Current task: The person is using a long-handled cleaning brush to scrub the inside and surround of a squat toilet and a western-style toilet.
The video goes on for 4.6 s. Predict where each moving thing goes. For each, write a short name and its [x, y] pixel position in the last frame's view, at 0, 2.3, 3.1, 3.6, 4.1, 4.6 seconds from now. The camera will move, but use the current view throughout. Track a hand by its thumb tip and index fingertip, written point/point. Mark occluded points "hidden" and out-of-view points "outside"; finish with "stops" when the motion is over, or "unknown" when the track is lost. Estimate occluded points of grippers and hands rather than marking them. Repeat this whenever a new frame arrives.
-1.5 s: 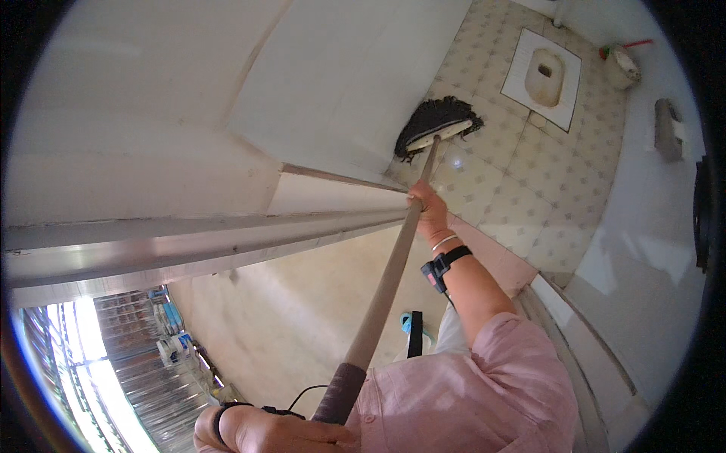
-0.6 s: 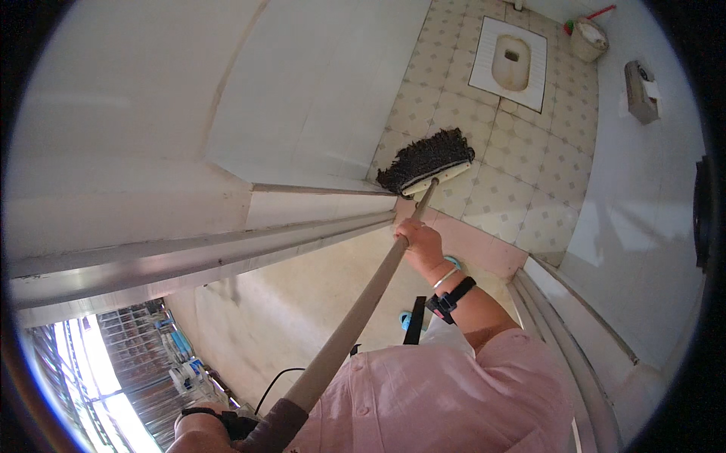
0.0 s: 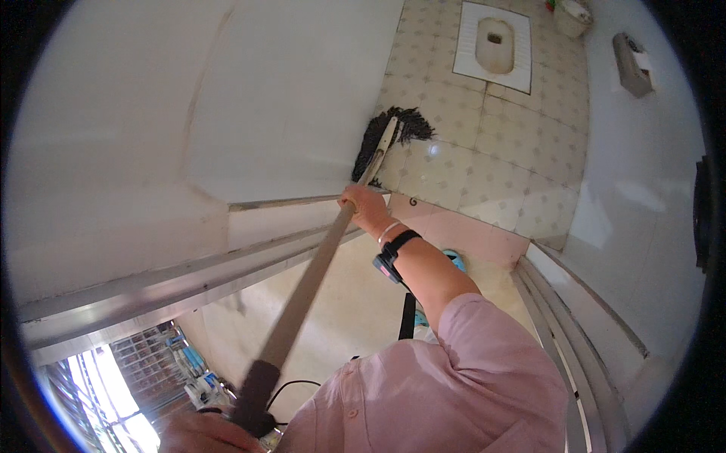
long-handled mop with dark strings: [362, 185] [367, 390] [463, 444] [382, 448] [352, 423] [367, 407]
right hand: [343, 202]/[348, 199] [340, 327]/[343, 326] [441, 360]/[444, 360] [405, 368]/[412, 369] [384, 347]/[390, 346] [401, 335]/[407, 336]

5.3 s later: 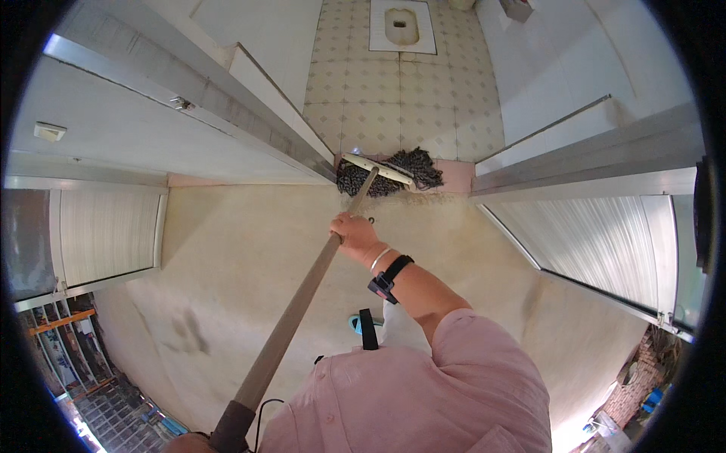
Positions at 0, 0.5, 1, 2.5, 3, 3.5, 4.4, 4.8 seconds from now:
long-handled mop with dark strings: [354, 208] [417, 211] [324, 299] [104, 272] [98, 202] [109, 142] [93, 52] [111, 41]
right hand: [336, 230]/[339, 228] [399, 221]/[400, 220] [345, 272]/[346, 271] [111, 298]/[108, 294] [97, 225]/[97, 220] [105, 160]/[105, 157] [116, 75]/[117, 73] [130, 64]/[131, 62]

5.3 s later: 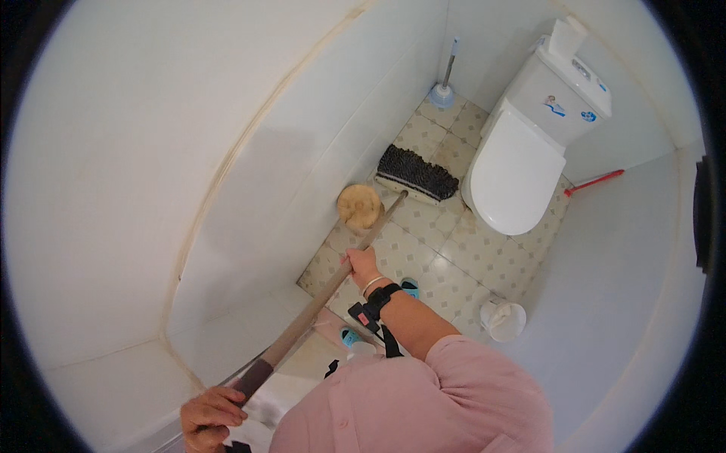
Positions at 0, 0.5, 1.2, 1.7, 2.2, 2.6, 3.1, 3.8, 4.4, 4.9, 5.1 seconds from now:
long-handled mop with dark strings: [368, 239] [386, 223] [366, 244] [322, 315] [370, 245] [400, 192] [411, 165] [357, 273] [342, 342] [380, 290] [385, 308]
left hand: [229, 434]/[237, 419] [246, 410]/[248, 368] [276, 387]/[279, 368] outside/[218, 434] [251, 409]/[252, 385] [301, 340]/[299, 317] [329, 305]/[327, 284] [271, 404]/[272, 385] [240, 442]/[242, 425] [263, 411]/[267, 388] [265, 417]/[268, 395]
right hand: [347, 244]/[350, 243] [355, 244]/[361, 236] [359, 245]/[369, 244] [316, 306]/[324, 303] [352, 253]/[364, 246] [386, 209]/[402, 199] [400, 183]/[415, 172] [349, 278]/[366, 262] [322, 339]/[340, 326] [359, 285]/[377, 276] [366, 297]/[381, 289]

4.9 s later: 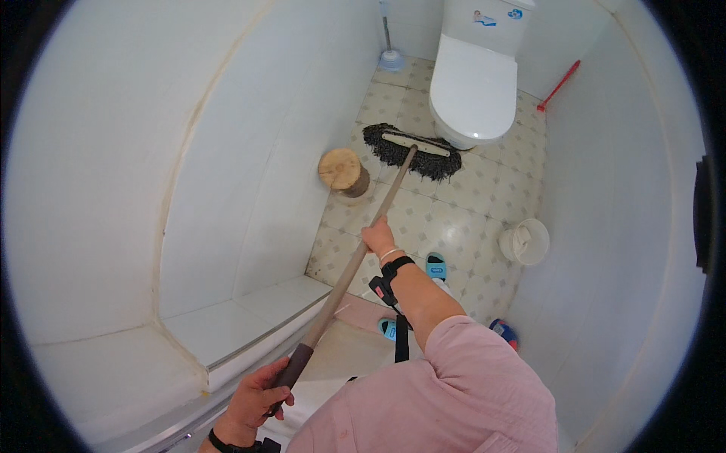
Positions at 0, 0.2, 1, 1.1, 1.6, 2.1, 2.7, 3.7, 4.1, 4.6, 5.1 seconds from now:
long-handled mop with dark strings: [385, 206] [396, 220] [424, 258] [423, 254] [423, 249] [417, 246] [340, 317] [418, 271] [450, 248] [361, 344] [281, 380]
left hand: [287, 390]/[286, 361] [290, 397]/[290, 368] [311, 345]/[320, 323] [314, 339]/[322, 317] [333, 323]/[339, 302] [329, 318]/[336, 296] [255, 371]/[261, 351] [309, 367]/[315, 340] [339, 356]/[346, 323] [260, 403]/[267, 380] [190, 420]/[190, 400]
right hand: [364, 229]/[381, 217] [375, 237]/[389, 227] [400, 254]/[425, 249] [402, 251]/[428, 245] [404, 247]/[431, 242] [407, 239]/[434, 231] [324, 306]/[355, 302] [392, 265]/[424, 255] [423, 244]/[451, 233] [344, 324]/[376, 319] [270, 352]/[287, 344]

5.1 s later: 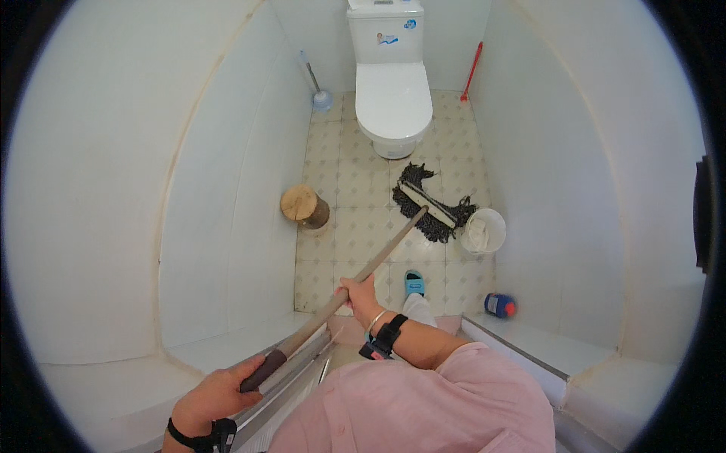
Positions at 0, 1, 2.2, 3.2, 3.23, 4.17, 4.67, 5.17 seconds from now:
long-handled mop with dark strings: [373, 264] [393, 166] [453, 74] [467, 191] [465, 197] [430, 178] [482, 55] [453, 73]
right hand: [345, 273]/[357, 273] [364, 167]/[357, 169] [430, 96]/[428, 98] [433, 183]/[430, 184] [430, 187]/[427, 189] [376, 177]/[375, 180] [444, 80]/[441, 83] [421, 84]/[419, 86]

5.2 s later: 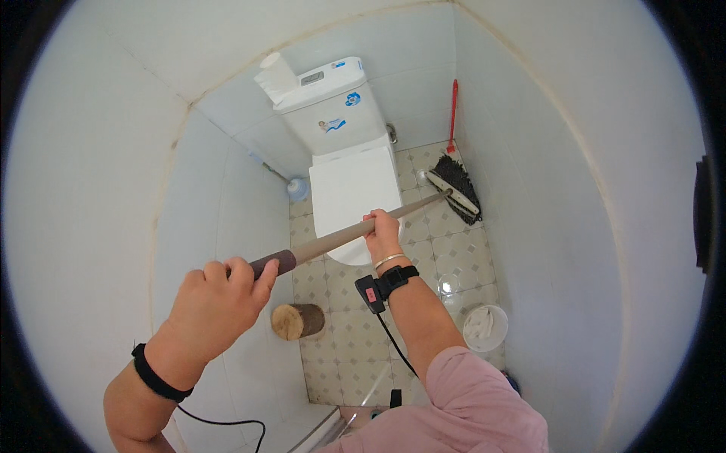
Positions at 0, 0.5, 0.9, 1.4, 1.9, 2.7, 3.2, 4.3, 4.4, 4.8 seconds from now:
long-handled mop with dark strings: [400, 212] [388, 199] [383, 191] [363, 136] [417, 142] [413, 188] [403, 236] [451, 185] [449, 191] [432, 269]
left hand: [237, 286]/[264, 263] [266, 312]/[292, 282] [195, 246]/[244, 215] [109, 8]/[161, 13] unknown
right hand: [372, 207]/[372, 208] [366, 219]/[366, 224] [363, 230]/[364, 236] [324, 233]/[323, 247] [337, 234]/[337, 245] [354, 239]/[358, 255] [352, 282]/[351, 290] [424, 223]/[424, 235] [421, 231]/[420, 244] [387, 296]/[386, 309]

